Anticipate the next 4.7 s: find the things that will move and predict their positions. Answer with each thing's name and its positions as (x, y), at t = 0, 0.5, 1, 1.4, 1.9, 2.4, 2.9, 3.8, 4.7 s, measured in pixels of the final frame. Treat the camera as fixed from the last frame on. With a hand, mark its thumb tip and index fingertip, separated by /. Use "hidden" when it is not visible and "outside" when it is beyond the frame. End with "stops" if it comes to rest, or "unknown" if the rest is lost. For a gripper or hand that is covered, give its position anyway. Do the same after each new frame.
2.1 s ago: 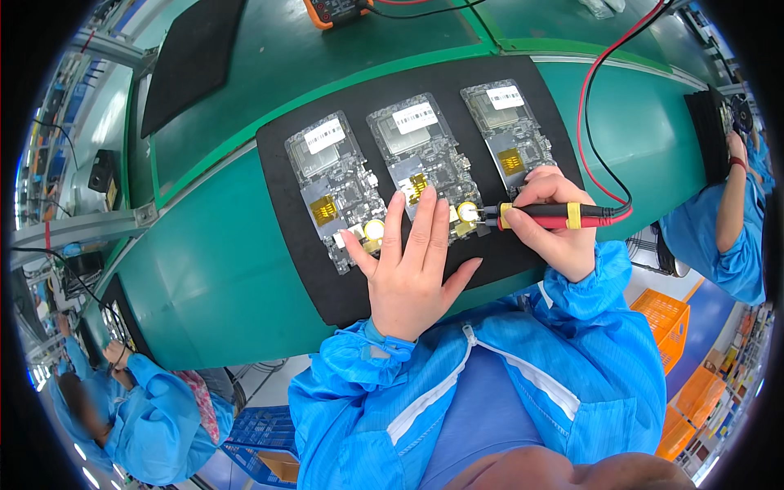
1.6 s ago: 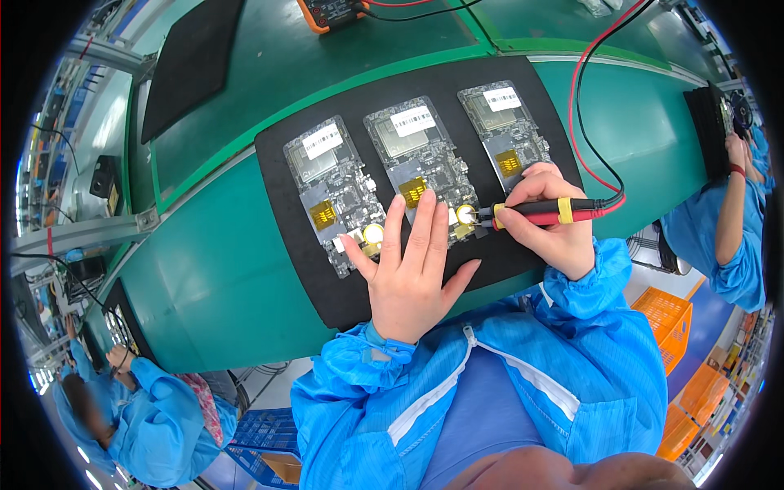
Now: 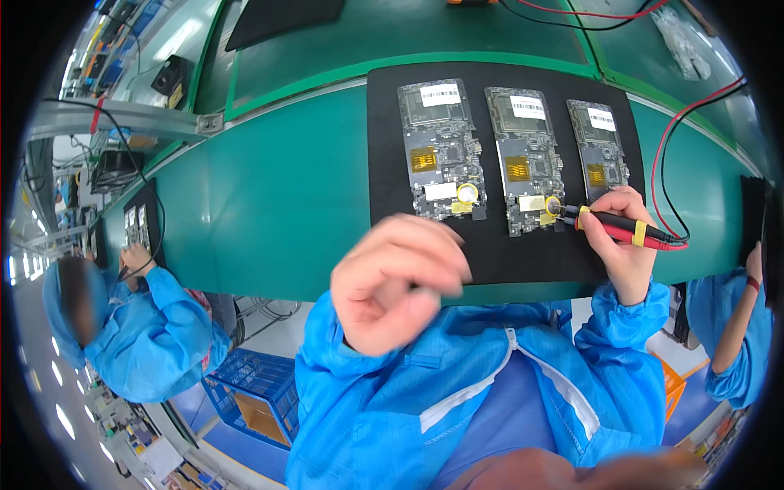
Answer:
red and black multimeter probes taped together: (616, 227) (545, 228) (537, 215) (537, 208) (528, 208) (523, 209) (650, 219) (653, 227) (695, 299)
black foam tray with three circuit boards: (512, 169) (512, 169) (512, 169) (512, 169) (512, 169) (514, 165) (509, 165) (503, 167) (718, 203)
left hand: (427, 303)/(443, 279) (443, 237)/(445, 192) (447, 237)/(446, 191) (445, 238)/(447, 192) (421, 222)/(406, 179) (390, 203)/(357, 162) (368, 197)/(350, 162) (343, 167)/(354, 157) (662, 194)/(654, 182)
right hand: (580, 223)/(594, 210) (505, 233)/(522, 209) (501, 221)/(513, 201) (503, 212)/(511, 195) (499, 211)/(509, 197) (494, 212)/(503, 199) (629, 209)/(629, 196) (655, 215)/(648, 216) (694, 287)/(690, 285)

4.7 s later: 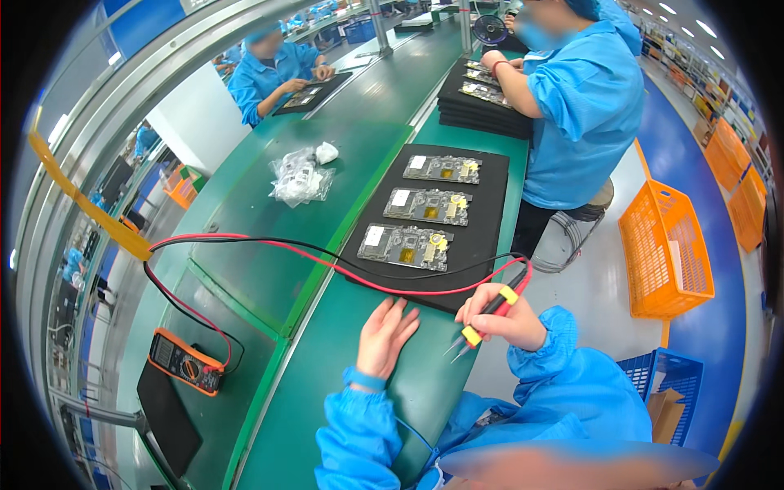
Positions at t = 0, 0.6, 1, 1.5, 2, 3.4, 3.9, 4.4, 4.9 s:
red and black multimeter probes taped together: (490, 316) (373, 411) (352, 424) (364, 411) (371, 393) (378, 373) (379, 397) (370, 405) (372, 416)
left hand: (397, 309)/(396, 298) (294, 474)/(293, 468) (310, 489)/(307, 486) outside/(318, 489) (317, 486)/(313, 482) (316, 476)/(313, 475) (319, 485)/(317, 485) outside outside
right hand: (472, 322)/(473, 321) (361, 430)/(367, 426) (341, 437)/(343, 433) (352, 422)/(353, 418) (357, 401)/(361, 398) (365, 379)/(369, 376) (370, 404)/(372, 402) (359, 414)/(362, 411) (362, 425)/(364, 422)

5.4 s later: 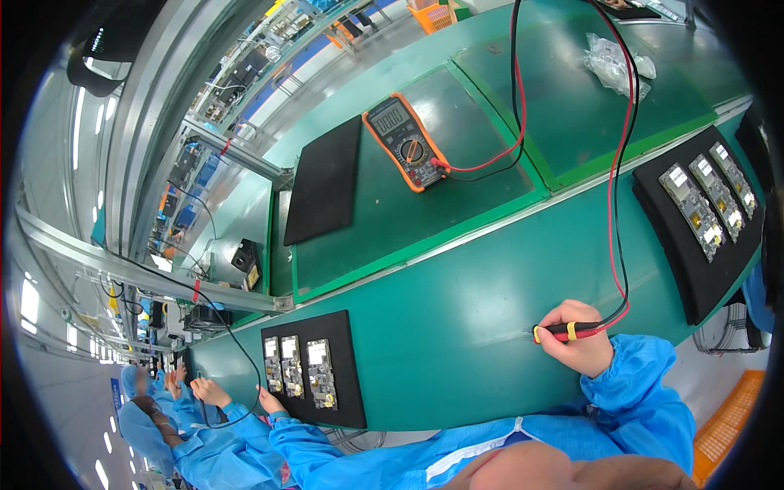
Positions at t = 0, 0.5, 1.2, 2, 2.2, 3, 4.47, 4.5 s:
red and black multimeter probes taped together: (559, 332) (560, 331) (587, 303) (571, 335) (569, 336) (570, 337) (497, 354) (497, 354)
black foam tray with three circuit boards: (306, 367) (366, 346) (450, 323) stops
left hand: (256, 384)/(258, 385) (307, 384)/(303, 380) (410, 391)/(377, 371) (513, 378)/(505, 348) unknown
right hand: (539, 334)/(545, 332) (539, 336)/(544, 331) (568, 303)/(570, 301) (545, 337)/(551, 331) (544, 337)/(550, 332) (546, 336)/(552, 335) (479, 351)/(480, 350) (480, 351)/(481, 349)

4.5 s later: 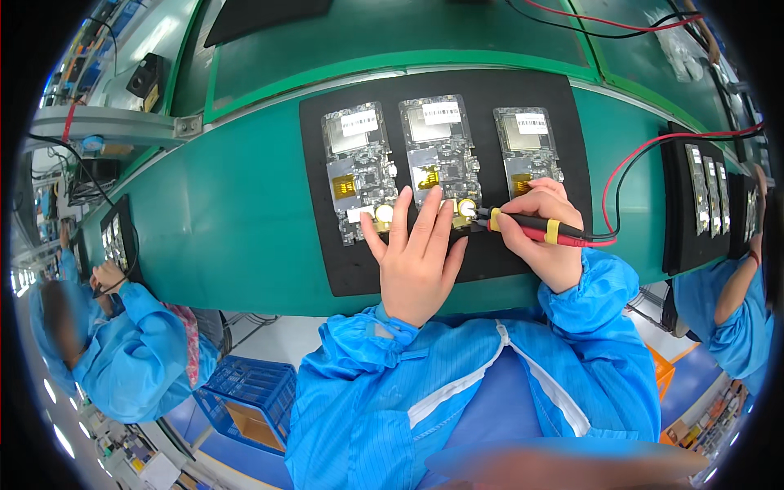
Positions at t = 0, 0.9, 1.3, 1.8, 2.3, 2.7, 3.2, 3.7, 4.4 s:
red and black multimeter probes taped together: (528, 227) (515, 224) (510, 220) (553, 245) (578, 236) (578, 235) (571, 231) (567, 229) (561, 236)
black foam tray with three circuit boards: (441, 178) (441, 178) (441, 178) (519, 176) (556, 182) stops
left hand: (455, 242)/(448, 204) (449, 241)/(442, 207) (402, 224)/(360, 189) (445, 255)/(386, 195) (495, 265)/(481, 203) (493, 264)/(480, 205) (489, 264)/(473, 204) (487, 261)/(454, 199) (472, 254)/(439, 197)
right hand: (502, 217)/(506, 215) (492, 215)/(500, 215) (489, 216)/(497, 214) (529, 233)/(535, 233) (557, 222)/(560, 225) (556, 222)/(561, 226) (548, 223)/(557, 223) (544, 222)/(555, 222) (539, 227)/(551, 227)

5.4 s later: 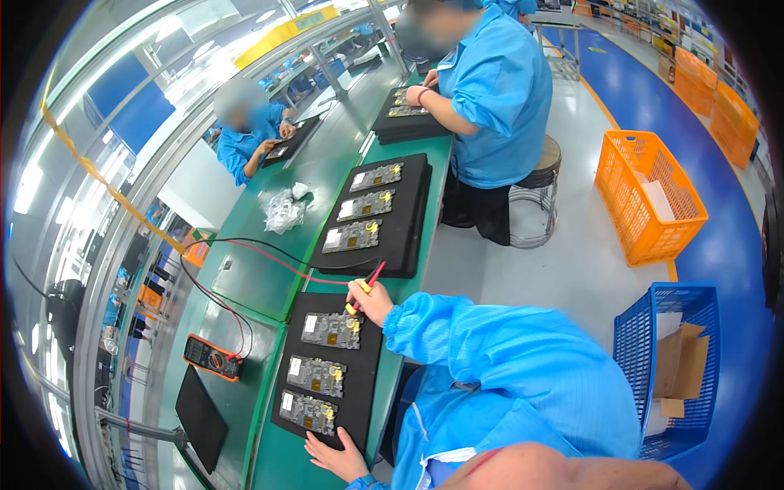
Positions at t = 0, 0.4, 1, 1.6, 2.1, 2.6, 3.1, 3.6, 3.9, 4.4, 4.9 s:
red and black multimeter probes taped together: (360, 295) (360, 299) (355, 312) (360, 342) (361, 313) (368, 306) (367, 298) (372, 301) (374, 298) (368, 310) (350, 362)
black foam tray with three circuit boards: outside outside outside outside outside outside outside (296, 475) (310, 428) (329, 437) (331, 443)
left hand: (343, 428)/(308, 431) (340, 434)/(307, 435) (353, 444)/(316, 449) (356, 457)/(317, 457) (361, 447)/(322, 448) outside outside (343, 462)/(322, 448) (366, 401)/(348, 383) outside outside
right hand: (349, 283)/(350, 300) (348, 287)/(349, 302) (342, 307)/(347, 319) (349, 348)/(347, 347) (350, 310)/(354, 321) (356, 299)/(363, 310) (356, 295)/(361, 304) (358, 297)/(364, 309) (360, 294)/(366, 305) (354, 303)/(359, 315) (335, 365)/(347, 377)

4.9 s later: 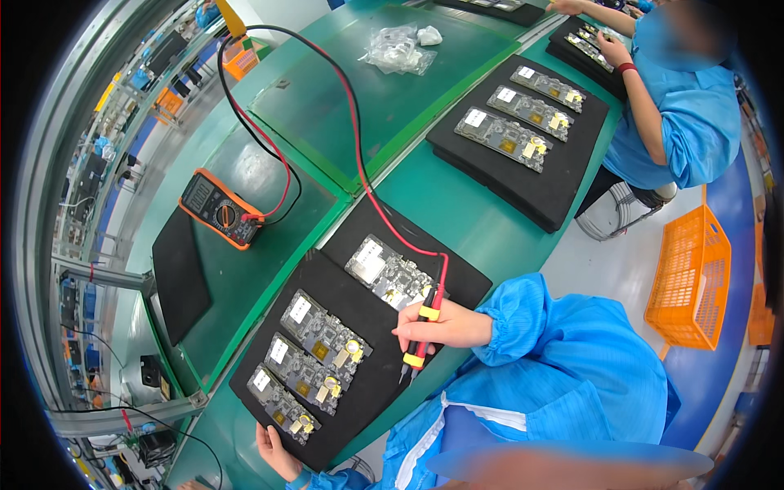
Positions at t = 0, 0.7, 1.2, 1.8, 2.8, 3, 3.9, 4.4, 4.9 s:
red and black multimeter probes taped together: (421, 336) (429, 324) (443, 313) (495, 249) (454, 254) (453, 252) (459, 246) (458, 238) (420, 300)
black foam tray with three circuit boards: (318, 361) (323, 361) (320, 359) (364, 317) stops
left hand: (269, 426)/(263, 415) (280, 429)/(271, 416) (272, 432)/(258, 418) (303, 397)/(276, 389) (427, 354)/(410, 331) (426, 355)/(411, 330) (430, 349)/(414, 326) (419, 353)/(404, 333) (393, 360)/(379, 345)
right hand: (400, 334)/(407, 350) (409, 312)/(413, 331) (425, 296)/(428, 316) (480, 233)/(478, 252) (428, 263)/(435, 261) (427, 261)/(434, 259) (433, 252)/(442, 251) (436, 247)/(446, 246) (398, 307)/(403, 306)

